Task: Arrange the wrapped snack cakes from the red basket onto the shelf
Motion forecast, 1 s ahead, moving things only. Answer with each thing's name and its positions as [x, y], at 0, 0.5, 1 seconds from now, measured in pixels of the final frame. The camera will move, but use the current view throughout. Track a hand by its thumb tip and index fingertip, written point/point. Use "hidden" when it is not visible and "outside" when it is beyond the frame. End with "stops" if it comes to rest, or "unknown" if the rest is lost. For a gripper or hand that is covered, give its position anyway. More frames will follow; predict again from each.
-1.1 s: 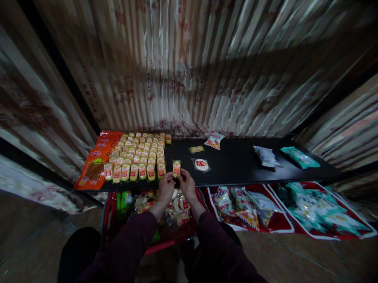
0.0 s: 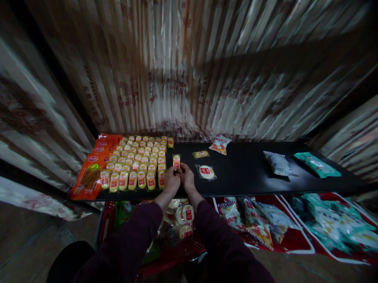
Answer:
yellow wrapped snack cake with red label: [177, 162] [176, 155] [173, 149]
left hand: [177, 175]/[179, 168] [178, 163]/[180, 162] [175, 154]/[176, 154]
right hand: [178, 168]/[177, 164] [177, 162]/[177, 159] [175, 155]/[174, 152]

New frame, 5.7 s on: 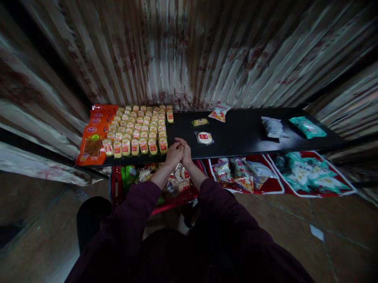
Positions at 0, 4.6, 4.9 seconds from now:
right hand: [179, 145]/[174, 139] [151, 187]/[153, 184] [157, 186]/[157, 182]

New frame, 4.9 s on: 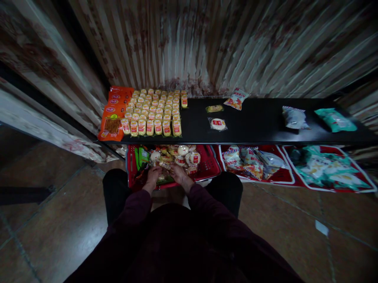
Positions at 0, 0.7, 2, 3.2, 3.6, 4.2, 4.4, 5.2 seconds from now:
yellow wrapped snack cake with red label: [165, 167] [159, 167] [161, 167] [171, 158] [172, 157] [174, 156] [174, 157] [178, 159]
left hand: [162, 169]/[161, 168] [156, 165]/[157, 165] [159, 168]/[156, 166] [170, 161]/[168, 159] unknown
right hand: [168, 166]/[169, 163] [163, 171]/[161, 167] [164, 169]/[165, 166] [176, 163]/[175, 161] [176, 163]/[176, 160] [181, 162]/[178, 157] [181, 161]/[178, 157] [182, 161]/[181, 154]

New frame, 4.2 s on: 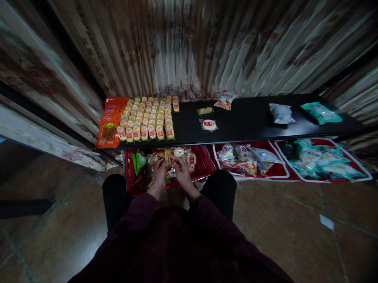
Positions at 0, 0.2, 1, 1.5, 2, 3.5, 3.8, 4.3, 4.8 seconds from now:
yellow wrapped snack cake with red label: [168, 158] [169, 159] [172, 161] [174, 160] [175, 162] [181, 158] [181, 155] [185, 147] [187, 130]
left hand: [167, 162]/[165, 159] [167, 161]/[166, 159] [170, 162]/[168, 160] [173, 161]/[170, 159] [174, 161]/[171, 159] [178, 167]/[181, 159] [179, 167]/[181, 160] [182, 158]/[185, 151] [185, 143]/[186, 135]
right hand: [174, 163]/[171, 159] [174, 162]/[172, 159] [175, 162]/[175, 156] [179, 163]/[176, 156] [179, 163]/[177, 158] [181, 161]/[182, 156] [183, 161]/[184, 156] [189, 152]/[188, 147] [191, 136]/[190, 133]

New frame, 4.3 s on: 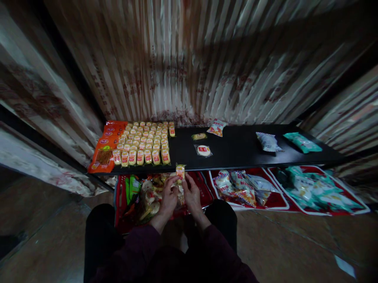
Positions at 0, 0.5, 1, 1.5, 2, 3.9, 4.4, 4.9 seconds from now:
yellow wrapped snack cake with red label: [180, 174] [182, 157] [180, 147] [178, 141] [176, 136] [173, 135] stops
left hand: [177, 187]/[180, 178] [180, 170]/[181, 162] [180, 157]/[181, 151] [178, 149]/[180, 144] [179, 141]/[181, 139] unknown
right hand: [184, 180]/[183, 173] [185, 163]/[185, 159] [183, 152]/[183, 149] [181, 146]/[181, 143] [179, 141]/[179, 139] [175, 140]/[175, 135] [175, 140]/[174, 134] [178, 143]/[177, 138]

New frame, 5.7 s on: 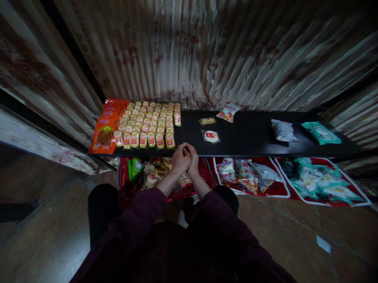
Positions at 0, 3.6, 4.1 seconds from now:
right hand: [185, 151]/[183, 144] [172, 181]/[171, 174] [174, 178]/[173, 174]

